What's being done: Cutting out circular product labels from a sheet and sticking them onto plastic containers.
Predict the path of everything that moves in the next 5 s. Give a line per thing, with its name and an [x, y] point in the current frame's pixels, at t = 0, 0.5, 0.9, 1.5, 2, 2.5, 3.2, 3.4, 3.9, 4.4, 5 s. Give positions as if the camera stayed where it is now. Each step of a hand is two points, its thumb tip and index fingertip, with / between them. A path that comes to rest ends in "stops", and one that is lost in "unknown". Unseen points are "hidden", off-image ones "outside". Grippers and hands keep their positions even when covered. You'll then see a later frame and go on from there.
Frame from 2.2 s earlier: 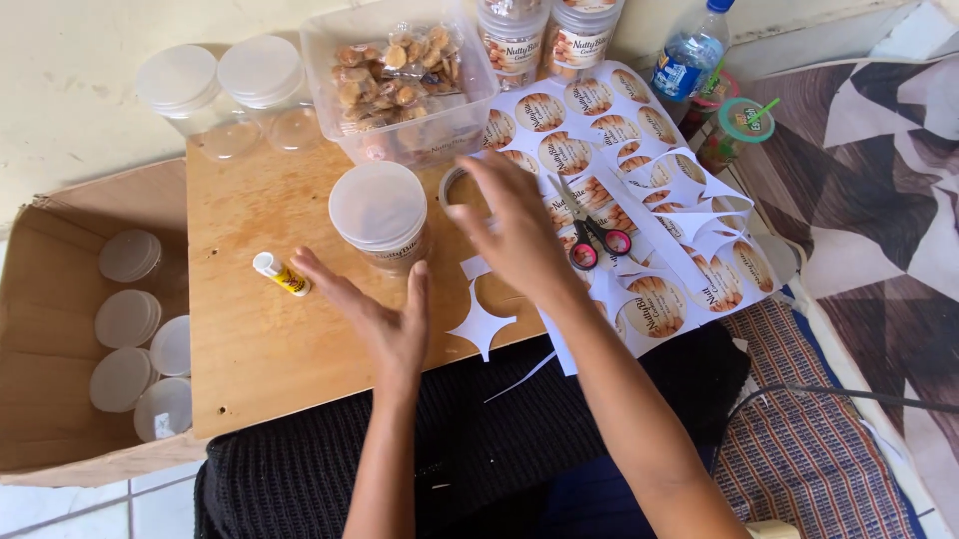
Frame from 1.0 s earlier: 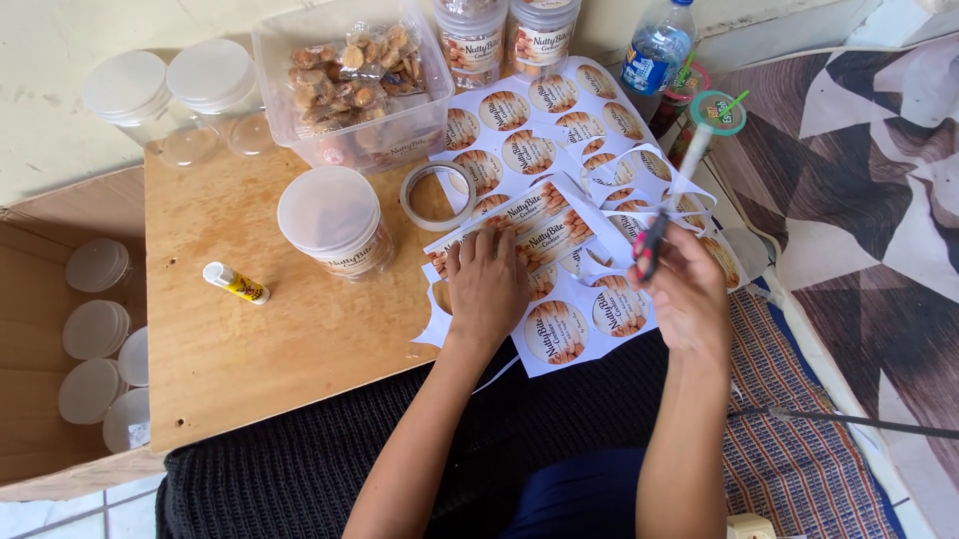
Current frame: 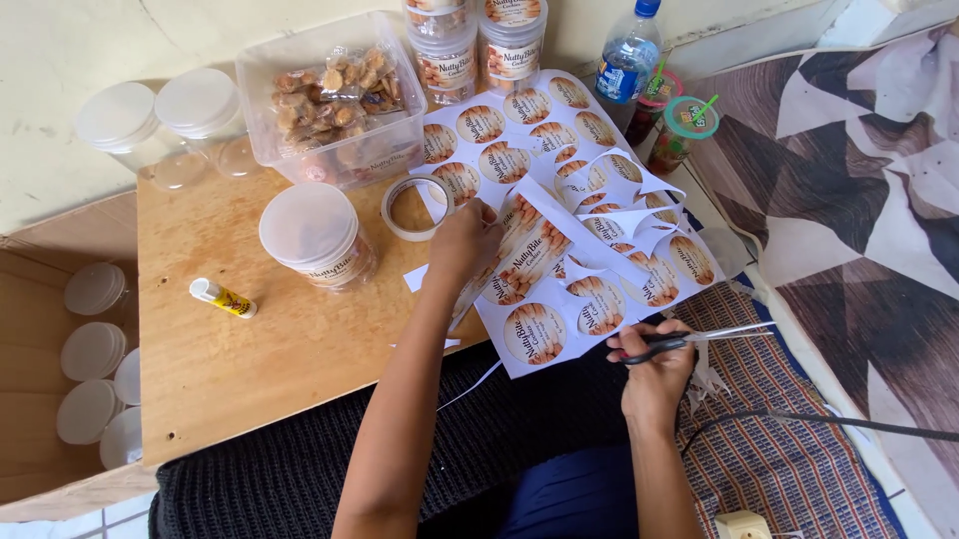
black and pink scissors: [686, 338] [686, 340] [713, 355] [776, 388] [824, 403] [850, 411] [778, 391] [769, 393] [734, 415] [638, 400] [643, 441]
sheet of round labels: [566, 202] [573, 221] [561, 234] [593, 256] [639, 245] [701, 270] [619, 251] [613, 254] [583, 265] [569, 255] [570, 279]
partly cut sheet of rectangular labels: [517, 250] [468, 248] [460, 249] [450, 249] [478, 244] [499, 246] [497, 264] stops
star-shaped white paper scrap: [448, 343] [448, 343] [448, 343] [448, 343] [448, 343] [448, 343] [446, 354] [454, 359] [471, 370] stops
small white paper rectangle: [415, 279] [415, 279] [415, 279] [415, 279] [415, 279] [415, 279] [432, 281] [462, 310] [472, 321] stops
left hand: [501, 231]/[492, 224] [435, 230]/[428, 204] [429, 245]/[423, 225] [419, 244]/[417, 212] [449, 246]/[448, 235] [477, 251]/[471, 229] [487, 358]/[434, 282] [495, 378]/[471, 309] [555, 392]/[565, 368] [486, 369]/[504, 363] [467, 401]/[473, 377]
right hand: [627, 327]/[662, 328] [626, 323]/[660, 327] [652, 326]/[691, 339] [709, 357]/[746, 356] [763, 358]/[800, 372] [802, 364]/[831, 383] [721, 354]/[750, 367] [714, 356]/[745, 366] [673, 385]/[705, 386] [580, 394]/[609, 381] [615, 442]/[593, 440]

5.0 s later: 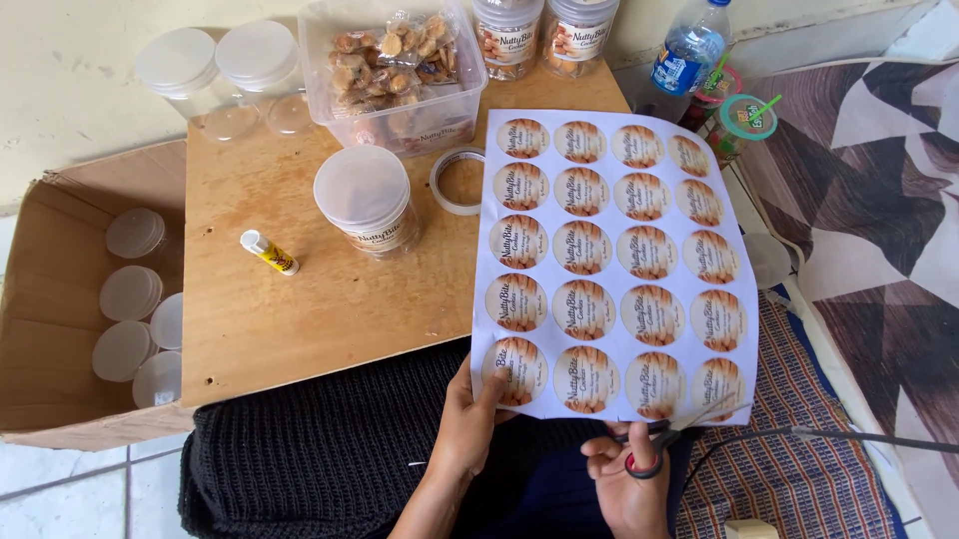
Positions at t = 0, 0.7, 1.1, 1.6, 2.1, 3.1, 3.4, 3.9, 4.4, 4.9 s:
black and pink scissors: [674, 430] [693, 420] [701, 371] [622, 357] [622, 347] [581, 367] [576, 358] [583, 334] stops
sheet of round labels: [614, 262] [641, 244] [617, 199] [574, 185] [593, 199] [598, 127] [611, 125] [622, 123] [626, 122] [635, 126]
left hand: [502, 371]/[507, 350] [508, 364]/[520, 331] [481, 321]/[483, 291] [476, 311]/[481, 291] [508, 338]/[514, 309] [493, 279]/[503, 253] [494, 270]/[503, 247] [496, 271]/[497, 239] stops
right hand: [643, 428]/[620, 424] [637, 400]/[643, 387] [654, 357]/[660, 340] [581, 382]/[593, 368] [584, 370]/[593, 372] [561, 425]/[559, 391] [564, 411]/[552, 374] [568, 391]/[558, 349] [566, 393]/[558, 348] [567, 400]/[561, 358]

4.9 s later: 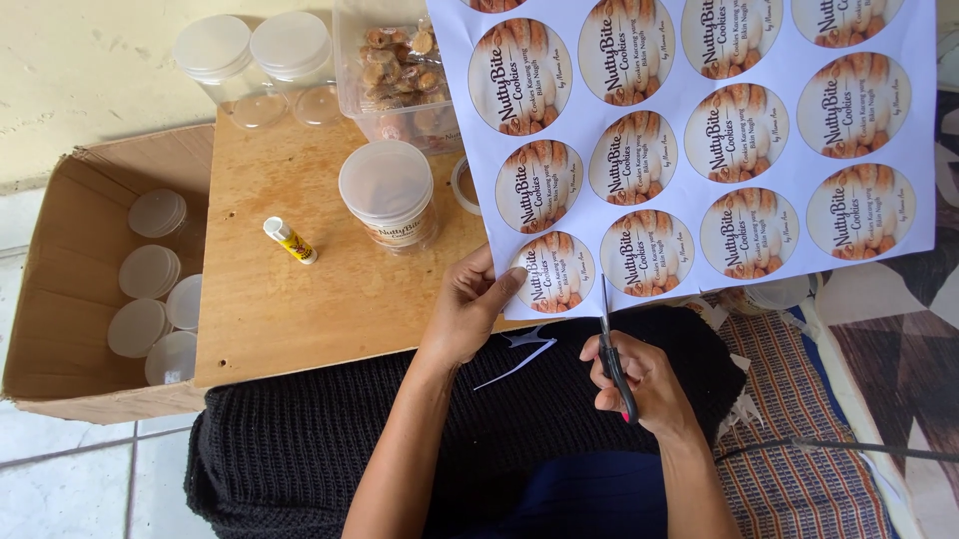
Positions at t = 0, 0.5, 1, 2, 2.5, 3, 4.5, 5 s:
black and pink scissors: [607, 338] [607, 338] [607, 337] [608, 332] [609, 328] [614, 329] [619, 344] [626, 388]
sheet of round labels: [682, 132] [685, 131] [690, 133] [700, 139] [707, 145] [716, 164] [676, 168] [668, 237]
left hand: [525, 272]/[529, 234] [525, 274]/[533, 239] [526, 281]/[538, 254] [528, 290]/[540, 264] [528, 292]/[542, 269] [530, 305]/[547, 275] [535, 313]/[558, 278] [529, 296]/[544, 263]
right hand: [585, 404]/[580, 361] [581, 398]/[580, 362] [580, 395]/[578, 361] [575, 383]/[579, 353] [575, 382]/[581, 353] [575, 384]/[594, 380] [594, 399]/[598, 393] [622, 451]/[612, 422]

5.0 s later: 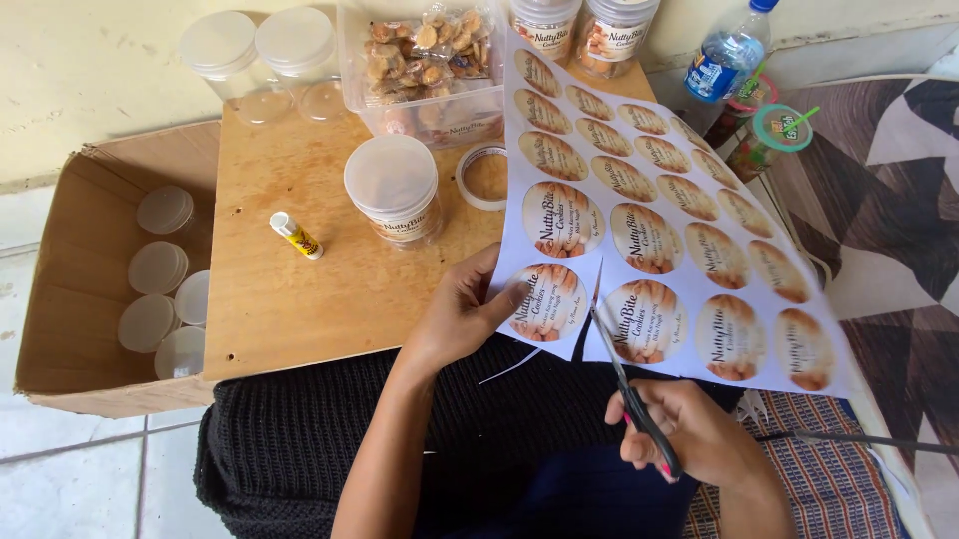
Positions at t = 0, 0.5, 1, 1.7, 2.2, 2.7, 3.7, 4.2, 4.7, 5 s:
black and pink scissors: [623, 383] [608, 340] [567, 345] [551, 331] [550, 314] [561, 308] [561, 309] [554, 323] [552, 332] [557, 334]
sheet of round labels: [659, 232] [614, 221] [598, 234] [597, 237] [601, 243] [602, 243] [604, 241] [603, 236] stops
left hand: [524, 294]/[539, 262] [483, 282]/[495, 269] [476, 289]/[443, 258] [474, 284]/[468, 289] [481, 288]/[474, 301] [487, 281]/[479, 291] [490, 288]/[482, 280] [495, 283]/[486, 284] [504, 291]/[499, 286] [511, 296]/[507, 294]
right hand: [621, 447]/[610, 417] [601, 405]/[603, 377] [571, 392]/[570, 377] [553, 372]/[555, 361] [566, 358]/[562, 346] [579, 353]/[576, 342] [577, 360]/[581, 347] [563, 374]/[555, 359] [550, 388]/[536, 357] [554, 389]/[536, 356]

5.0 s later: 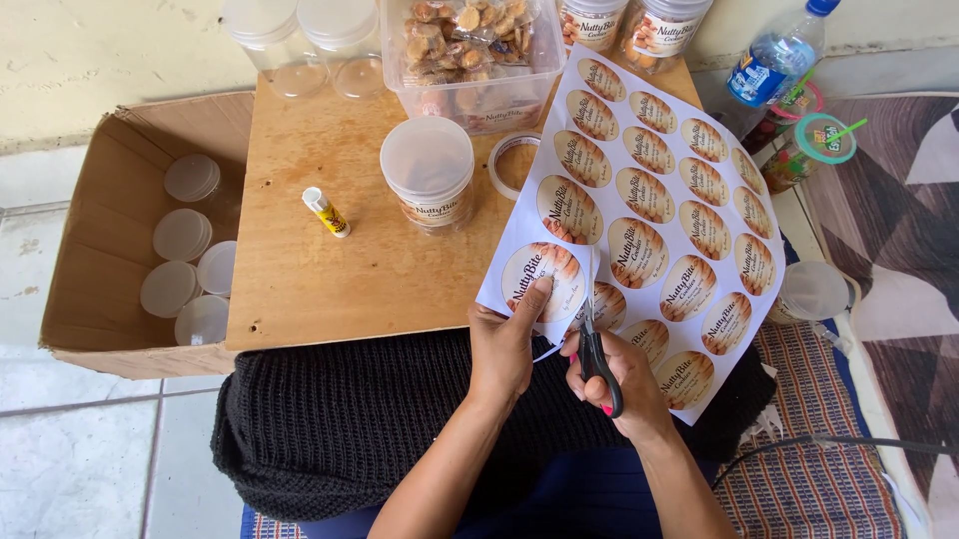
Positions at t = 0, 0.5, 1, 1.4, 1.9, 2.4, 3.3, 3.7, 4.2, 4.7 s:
black and pink scissors: [589, 326] [590, 326] [592, 317] [590, 314] [588, 313] [590, 311] [595, 310] stops
left hand: [548, 284]/[543, 282] [551, 283]/[545, 284] [551, 278]/[544, 279] [547, 278]/[541, 275] [548, 280]/[542, 281] [550, 281]/[543, 285] [556, 281]/[545, 291] [556, 280]/[544, 295] [555, 281]/[542, 296] [555, 285]/[540, 302]
right hand: [584, 381]/[564, 347] [583, 383]/[569, 352] [582, 374]/[572, 347] [582, 370]/[569, 344] [579, 366]/[569, 342] [579, 368]/[571, 339] [585, 367]/[578, 346] [589, 365]/[584, 343] [587, 362]/[582, 337] [595, 364]/[585, 333]

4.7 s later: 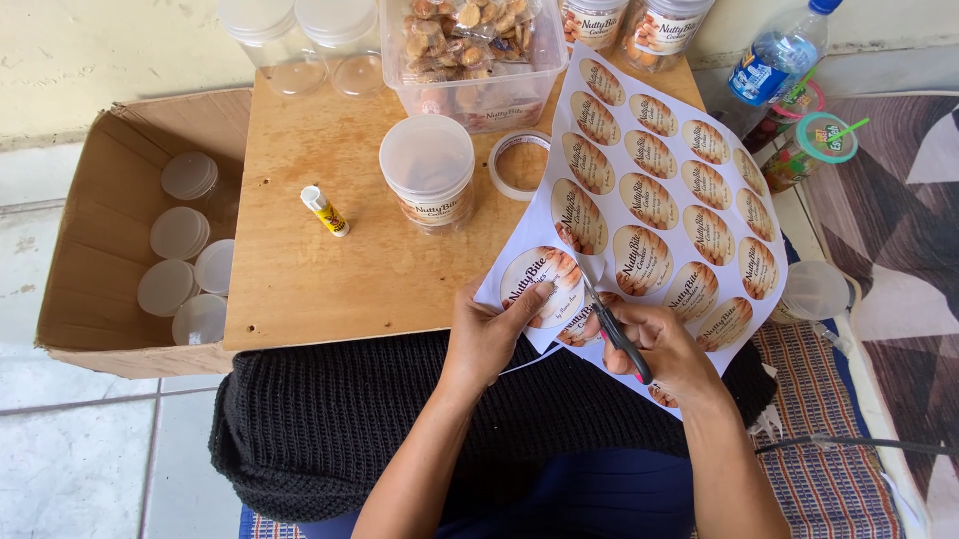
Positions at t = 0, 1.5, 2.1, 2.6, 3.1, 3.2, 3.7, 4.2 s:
black and pink scissors: [598, 304] [599, 302] [596, 300] [594, 298] [580, 297] [581, 296] [571, 298] [572, 295]
left hand: [557, 283]/[542, 300] [559, 296]/[544, 310] [554, 297]/[538, 312] [545, 293]/[530, 294] [542, 283]/[530, 276] [539, 290]/[515, 271] [526, 286]/[522, 259] [525, 291]/[516, 261]
right hand: [597, 362]/[586, 331] [601, 362]/[593, 329] [607, 359]/[594, 328] [597, 355]/[586, 324] [568, 359]/[567, 315] [573, 356]/[572, 318] [570, 359]/[568, 326] [585, 351]/[572, 323]

